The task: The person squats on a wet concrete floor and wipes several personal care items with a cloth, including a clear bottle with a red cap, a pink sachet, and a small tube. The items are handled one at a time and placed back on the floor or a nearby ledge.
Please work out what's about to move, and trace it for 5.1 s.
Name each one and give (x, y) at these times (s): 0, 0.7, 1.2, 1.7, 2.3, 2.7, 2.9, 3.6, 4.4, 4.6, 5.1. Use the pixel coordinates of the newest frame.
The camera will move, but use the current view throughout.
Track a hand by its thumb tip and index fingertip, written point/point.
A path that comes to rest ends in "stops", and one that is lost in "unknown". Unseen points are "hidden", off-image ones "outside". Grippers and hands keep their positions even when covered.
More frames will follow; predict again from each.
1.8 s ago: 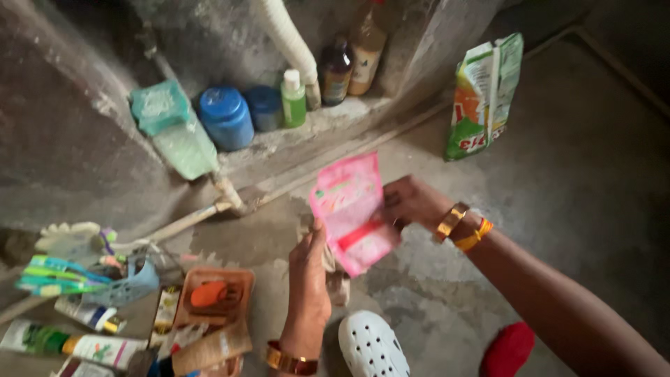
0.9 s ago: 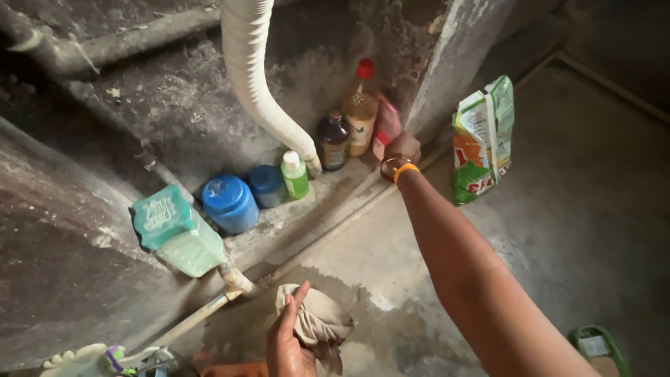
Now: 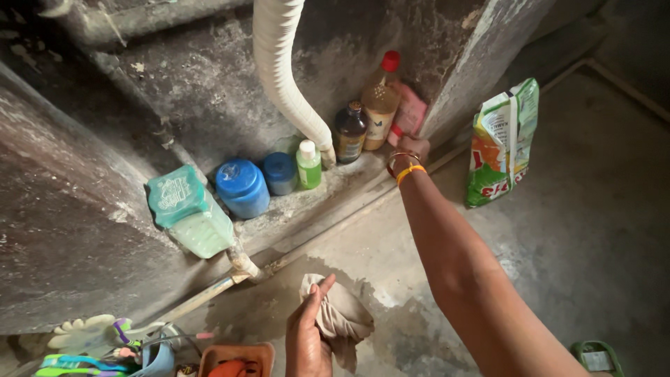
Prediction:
beige wiping cloth: (339, 313) (349, 304) (377, 327) (376, 330) (383, 306) (329, 337) outside outside outside outside outside
green detergent bag: (502, 142) (502, 142) (511, 136) (471, 131) outside stops
left hand: (311, 287)/(332, 278) (320, 283)/(343, 273) (351, 299)/(368, 292) (353, 305)/(365, 293) (329, 248)/(335, 224) outside outside outside outside outside outside
right hand: (402, 139)/(402, 137) (439, 139)/(448, 139) (482, 139)/(491, 131) (475, 116)/(477, 115) (359, 291)/(343, 243) (336, 311)/(323, 305) (330, 369)/(311, 362) outside/(333, 375) outside outside outside

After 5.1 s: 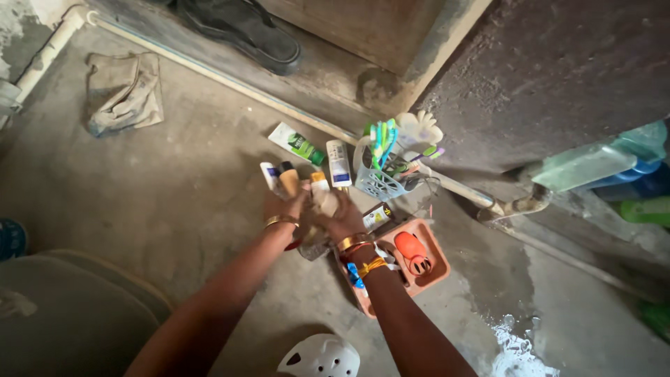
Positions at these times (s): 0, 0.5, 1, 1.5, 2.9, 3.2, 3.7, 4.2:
beige wiping cloth: (317, 222) (317, 214) (357, 255) (442, 342) (460, 346) (469, 344) outside outside
tan tube with black cap: (290, 182) (286, 181) (358, 213) (467, 315) hidden hidden outside outside
white tube with orange cap: (321, 192) (309, 183) (363, 210) (467, 321) outside stops
white tube with blue label: (272, 178) (263, 177) (358, 212) (472, 323) hidden hidden (517, 376) outside
left hand: (305, 186)/(286, 185) (295, 197)/(299, 190) (336, 234)/(343, 219) (426, 326)/(418, 296) (428, 335)/(430, 326) (436, 331)/(439, 324) (460, 350)/(457, 340) (469, 354)/(462, 340)
right hand: (314, 218)/(328, 193) (332, 210)/(326, 193) (360, 254)/(367, 225) (440, 335)/(452, 328) (465, 358)/(466, 342) (473, 354)/(482, 338) outside outside

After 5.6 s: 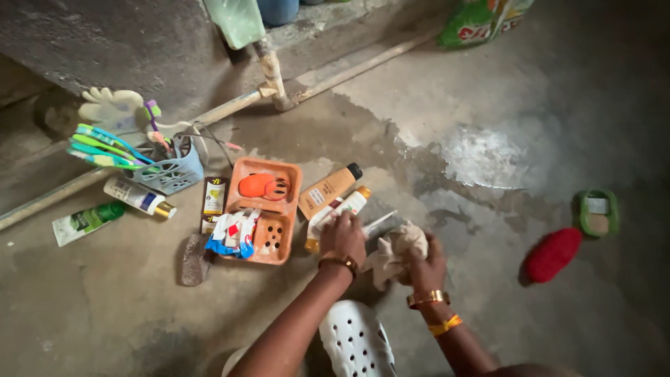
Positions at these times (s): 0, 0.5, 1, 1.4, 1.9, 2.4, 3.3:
beige wiping cloth: (397, 252) (370, 251) (394, 218) (367, 230) (395, 208) (394, 213) (379, 222)
tan tube with black cap: (329, 190) (325, 180) (374, 225) (412, 218) (384, 236) (375, 233) (376, 234)
white tube with blue label: (377, 223) (363, 213) stops
left hand: (358, 227)/(353, 220) (310, 203)/(309, 193) (351, 232)/(355, 221) (353, 241)/(355, 230) (351, 237)/(351, 228) stops
right hand: (411, 245)/(418, 230) (365, 253)/(364, 225) (394, 238)/(405, 215) (370, 260)/(363, 239) (386, 241)/(389, 216) (389, 237)/(376, 225) (377, 242)/(370, 229)

